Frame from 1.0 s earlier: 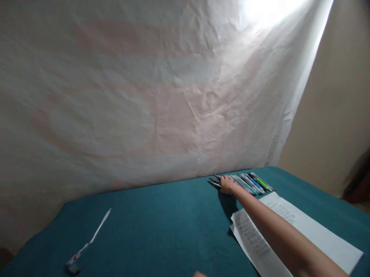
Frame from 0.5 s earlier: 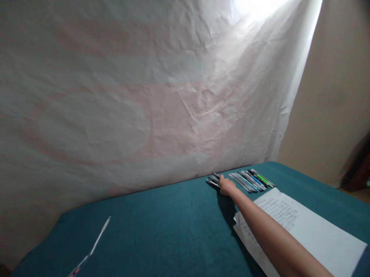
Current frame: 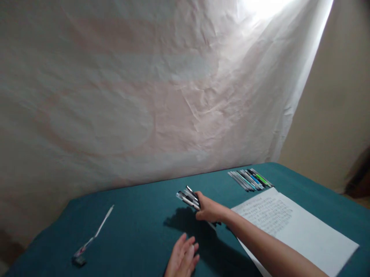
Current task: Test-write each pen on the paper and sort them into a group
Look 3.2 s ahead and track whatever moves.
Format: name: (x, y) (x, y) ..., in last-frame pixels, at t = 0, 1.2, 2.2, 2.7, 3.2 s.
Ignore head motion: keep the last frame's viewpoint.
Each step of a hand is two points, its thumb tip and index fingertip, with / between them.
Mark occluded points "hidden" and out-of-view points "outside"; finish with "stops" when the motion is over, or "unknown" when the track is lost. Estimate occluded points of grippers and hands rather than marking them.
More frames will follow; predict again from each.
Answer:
bunch of black and white pens: (194, 202) (123, 218) (113, 230) stops
right hand: (199, 217)/(194, 197) (198, 267)/(184, 248) (220, 195)/(217, 189) (245, 177)/(258, 170) (239, 178)/(251, 171)

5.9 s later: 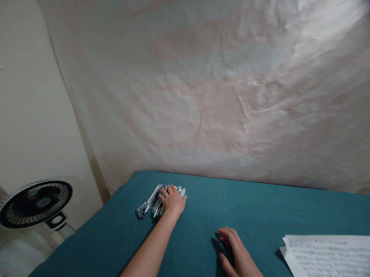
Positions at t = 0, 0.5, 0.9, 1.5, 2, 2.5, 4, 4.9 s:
left hand: (184, 195)/(173, 187) (189, 199)/(176, 185) (213, 240)/(214, 221) (211, 243)/(218, 229) (204, 230)/(209, 225) (186, 199)/(186, 196) (221, 211)/(225, 215) (222, 212)/(226, 215)
right hand: (225, 258)/(217, 234) (226, 259)/(217, 238) (226, 261)/(216, 247) (225, 262)/(214, 252) (225, 262)/(215, 256) (226, 262)/(213, 253) (288, 252)/(280, 248) (261, 236)/(259, 232)

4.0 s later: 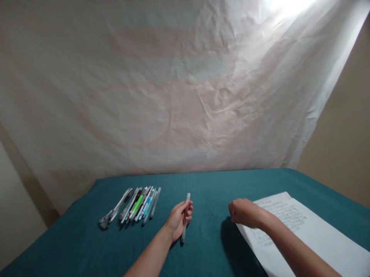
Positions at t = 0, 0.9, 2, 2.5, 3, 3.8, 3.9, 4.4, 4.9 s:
translucent gray pen: (186, 219) (186, 219) (199, 226) (201, 225) (202, 224) (210, 225) (211, 220) (215, 220) (217, 225)
translucent pen cap: (188, 197) (189, 197) hidden hidden hidden (209, 200) (213, 199) (212, 198) (203, 203)
left hand: (189, 201)/(192, 203) (190, 201)/(193, 203) (206, 211)/(206, 219) (207, 210)/(207, 220) (208, 209)/(208, 219) (213, 216)/(213, 224) (214, 217)/(215, 225) (220, 226)/(219, 233) (202, 207)/(206, 207)
right hand: (236, 218)/(232, 218) (218, 212)/(217, 210) (205, 207)/(208, 220) (206, 207)/(208, 219) (207, 206)/(209, 218) (212, 202)/(205, 207) (214, 200)/(208, 203) (212, 200)/(210, 201) (208, 205)/(205, 212)

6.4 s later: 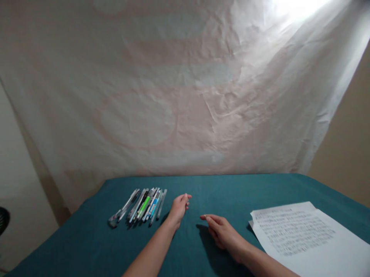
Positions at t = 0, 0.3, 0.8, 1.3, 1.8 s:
bunch of gray, green and blue pens: (151, 205) (151, 205) (151, 205) (146, 204) (143, 204)
translucent pen cap: (187, 199) (181, 195) (173, 191) stops
left hand: (186, 194)/(190, 197) (179, 186)/(179, 186) (172, 189)/(170, 186) (163, 198)/(154, 189) (158, 198)/(149, 190)

